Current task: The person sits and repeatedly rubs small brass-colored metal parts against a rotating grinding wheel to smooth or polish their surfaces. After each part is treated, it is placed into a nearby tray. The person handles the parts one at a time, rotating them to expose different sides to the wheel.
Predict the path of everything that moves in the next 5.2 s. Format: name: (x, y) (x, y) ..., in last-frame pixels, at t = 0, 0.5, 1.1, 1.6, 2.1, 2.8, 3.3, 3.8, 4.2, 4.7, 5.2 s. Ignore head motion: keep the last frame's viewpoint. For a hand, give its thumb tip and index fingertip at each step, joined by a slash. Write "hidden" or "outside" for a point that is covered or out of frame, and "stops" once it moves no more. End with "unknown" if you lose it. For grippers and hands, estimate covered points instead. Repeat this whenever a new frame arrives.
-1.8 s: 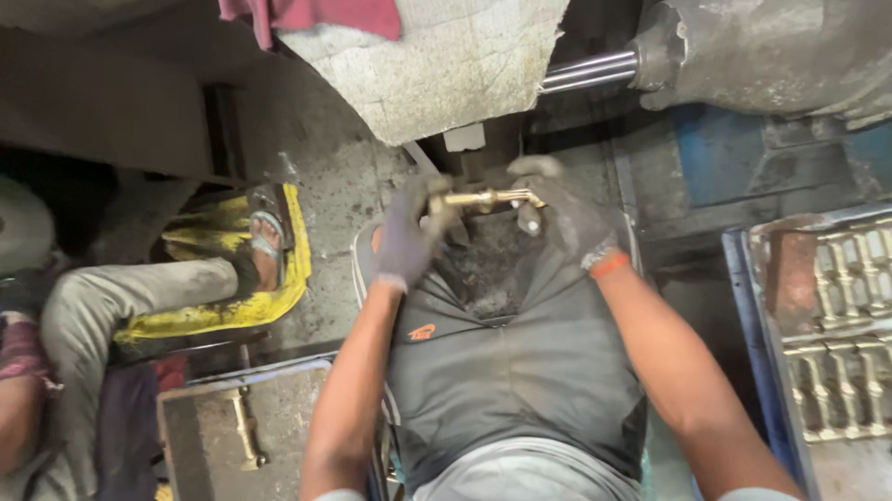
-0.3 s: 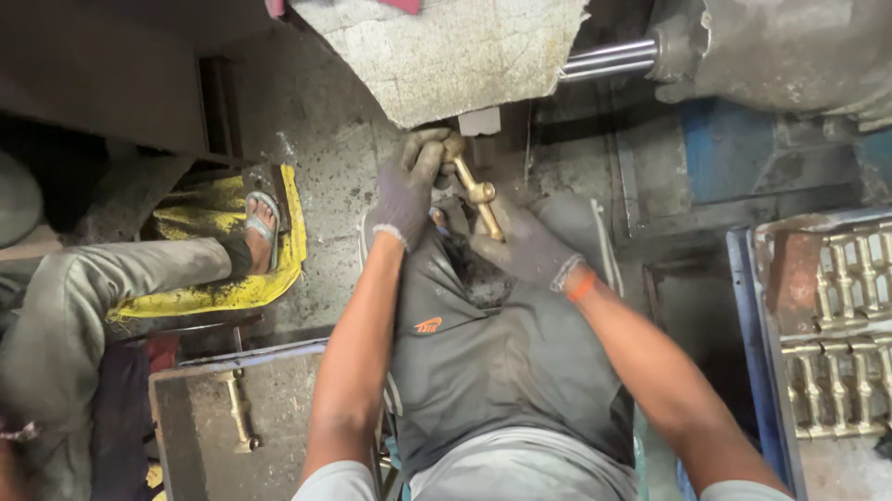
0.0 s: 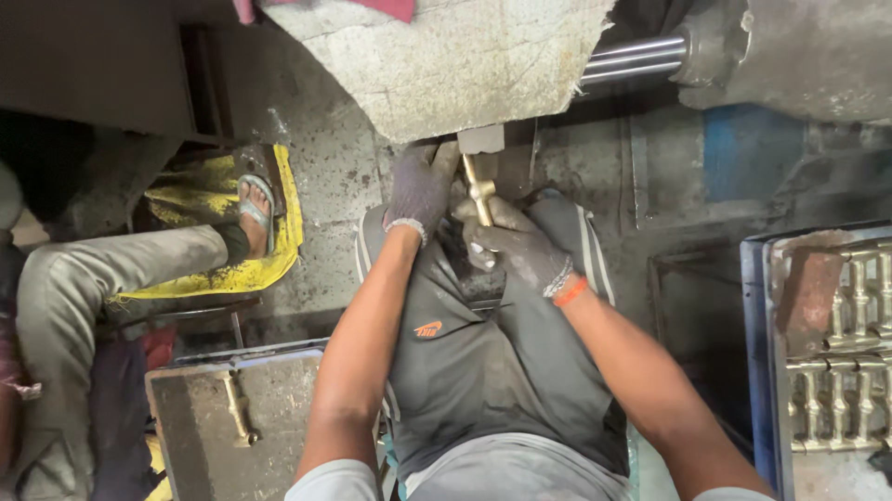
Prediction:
brass faucet body fitting: (479, 188) (475, 217) (475, 199) (496, 184) (499, 198) (503, 189) (504, 182) (509, 203) (507, 185) (515, 181) (517, 203)
left hand: (456, 143)/(451, 148) (426, 195)/(426, 181) (464, 249)/(456, 217) (457, 198)/(455, 172) (447, 222)/(440, 174) (459, 197)/(452, 167) (468, 176)/(460, 191) (463, 235)/(450, 184) (455, 188)/(459, 179) (462, 156)/(480, 186) (464, 228)/(462, 184)
right hand: (478, 230)/(459, 214) (528, 188)/(474, 231) (513, 181)/(501, 165) (540, 164)/(542, 140) (550, 185)/(538, 174) (537, 169)/(532, 171) (535, 165)/(535, 163) (539, 188)/(537, 186) (536, 177)/(537, 172) (539, 161)/(542, 157) (550, 177)/(550, 174)

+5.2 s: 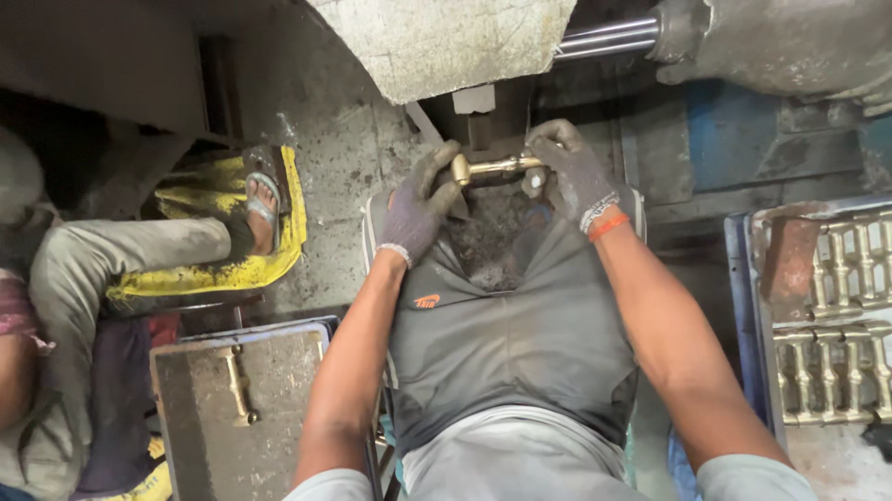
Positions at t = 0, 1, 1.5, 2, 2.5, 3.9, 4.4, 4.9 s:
brass faucet body fitting: (505, 166) (504, 151) (522, 240) (505, 162) (496, 151) (501, 156) (508, 162) (515, 167)
left hand: (453, 189)/(451, 148) (459, 128)/(472, 149) (469, 230)/(465, 174) (461, 173)/(452, 132) (452, 147)/(449, 131) (453, 152)/(456, 162) (458, 146)/(467, 175) (466, 195)/(455, 148)
right hand: (536, 140)/(536, 138) (527, 134)/(533, 132) (530, 270)/(517, 252) (534, 147)/(532, 137) (523, 138)/(525, 136) (530, 144)/(533, 141) (533, 151)/(539, 147) (546, 158)/(547, 155)

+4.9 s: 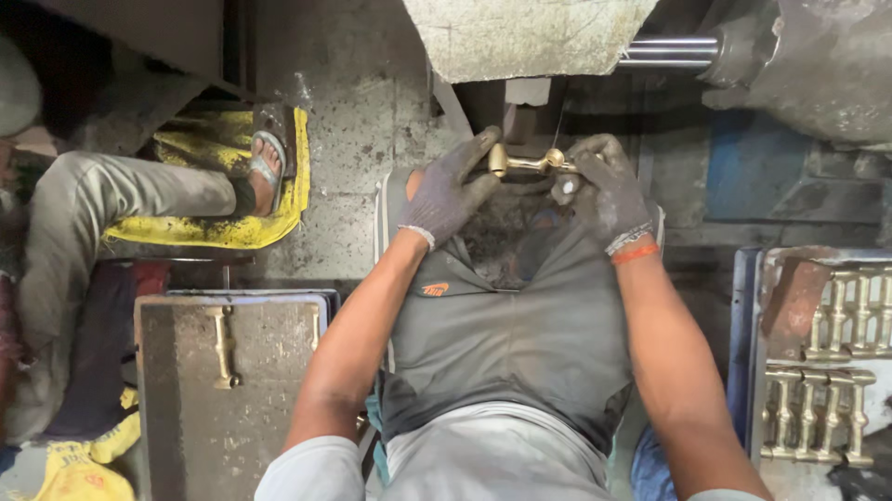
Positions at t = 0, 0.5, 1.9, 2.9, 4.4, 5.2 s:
brass faucet body fitting: (549, 161) (543, 147) (548, 154) (513, 241) (512, 206) (518, 179)
left hand: (496, 181)/(493, 132) (497, 145)/(490, 135) (498, 137)/(503, 144) (520, 205)/(511, 199) (511, 168)/(527, 174) (510, 166)/(522, 175)
right hand: (580, 157)/(583, 154) (577, 135)/(580, 132) (580, 143)/(579, 141) (488, 261)/(495, 232) (494, 220)/(502, 185) (502, 180)/(499, 183)

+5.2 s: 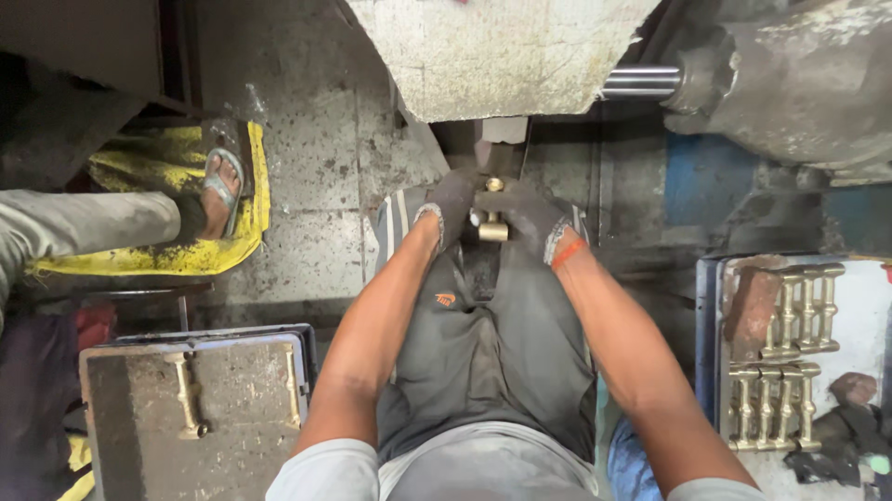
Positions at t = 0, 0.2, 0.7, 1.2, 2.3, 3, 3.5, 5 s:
brass faucet body fitting: (493, 198) (498, 195) (509, 258) (498, 235) (498, 215) (493, 221) (484, 197) (503, 220)
left hand: (485, 183)/(496, 191) (487, 190)/(500, 190) (519, 248)/(493, 226) (485, 200)/(493, 194) (489, 181)/(502, 184) (481, 188)/(493, 186) (474, 178)/(489, 179) (495, 192)/(498, 178)
right hand: (479, 200)/(475, 203) (481, 206)/(479, 205) (494, 281)/(500, 256) (482, 249)/(477, 222) (480, 233)/(477, 221) (475, 235)/(479, 229) (470, 202)/(464, 201) (485, 241)/(490, 211)

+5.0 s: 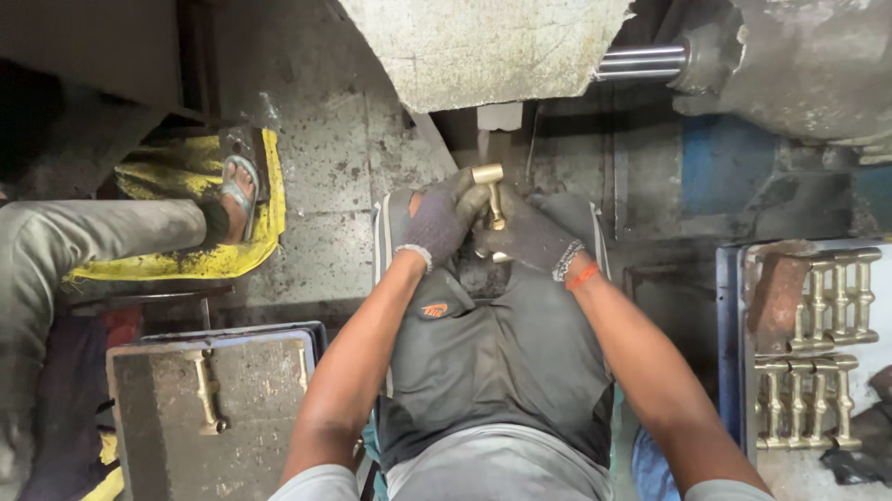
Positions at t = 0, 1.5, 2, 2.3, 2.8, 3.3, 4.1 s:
brass faucet body fitting: (496, 218) (494, 226) (492, 189) (494, 198) (508, 277) (499, 229) (494, 197)
left hand: (486, 189)/(490, 176) (489, 191)/(498, 192) (485, 169)/(496, 180) (485, 173)/(493, 185) (484, 217)/(513, 206) (498, 195)/(507, 172) (487, 182)/(506, 176)
right hand: (478, 240)/(484, 210) (471, 235)/(474, 205) (476, 204)/(470, 199) (476, 211)/(471, 203) (502, 293)/(476, 273) (479, 238)/(473, 212) (477, 205)/(473, 198)

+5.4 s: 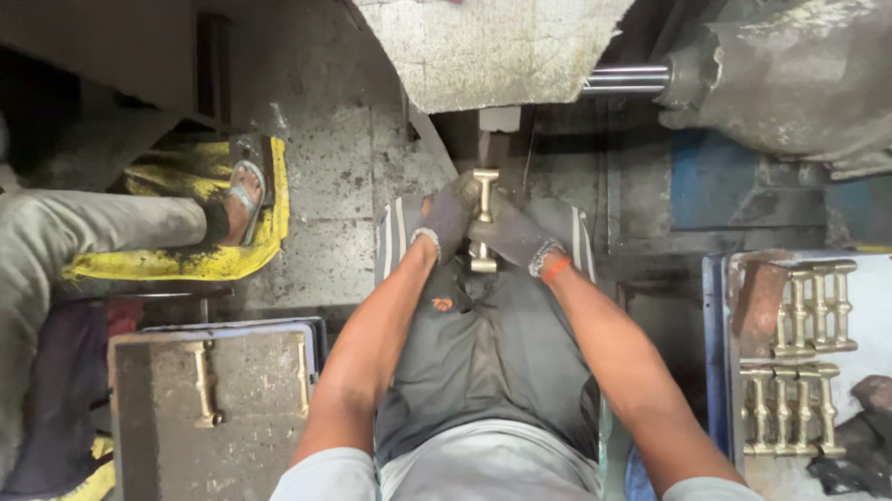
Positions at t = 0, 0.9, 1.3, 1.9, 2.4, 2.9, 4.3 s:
brass faucet body fitting: (485, 218) (867, 346) (860, 300) (837, 314) stops
brass faucet body fitting: (203, 384) (203, 384) (203, 384) (200, 383) (467, 297) (479, 202) (500, 202)
left hand: (474, 188)/(485, 181) (298, 323)/(300, 309) (243, 327)/(248, 319) (138, 330)/(157, 324) (419, 290)/(451, 292) (462, 165)/(455, 141) (462, 241)/(460, 203)
right hand: (471, 234)/(470, 222) (828, 348)/(847, 340) (841, 305)/(847, 297) (805, 326)/(820, 318) (503, 283)/(498, 260) (470, 254)/(482, 228) (542, 202)/(536, 169)

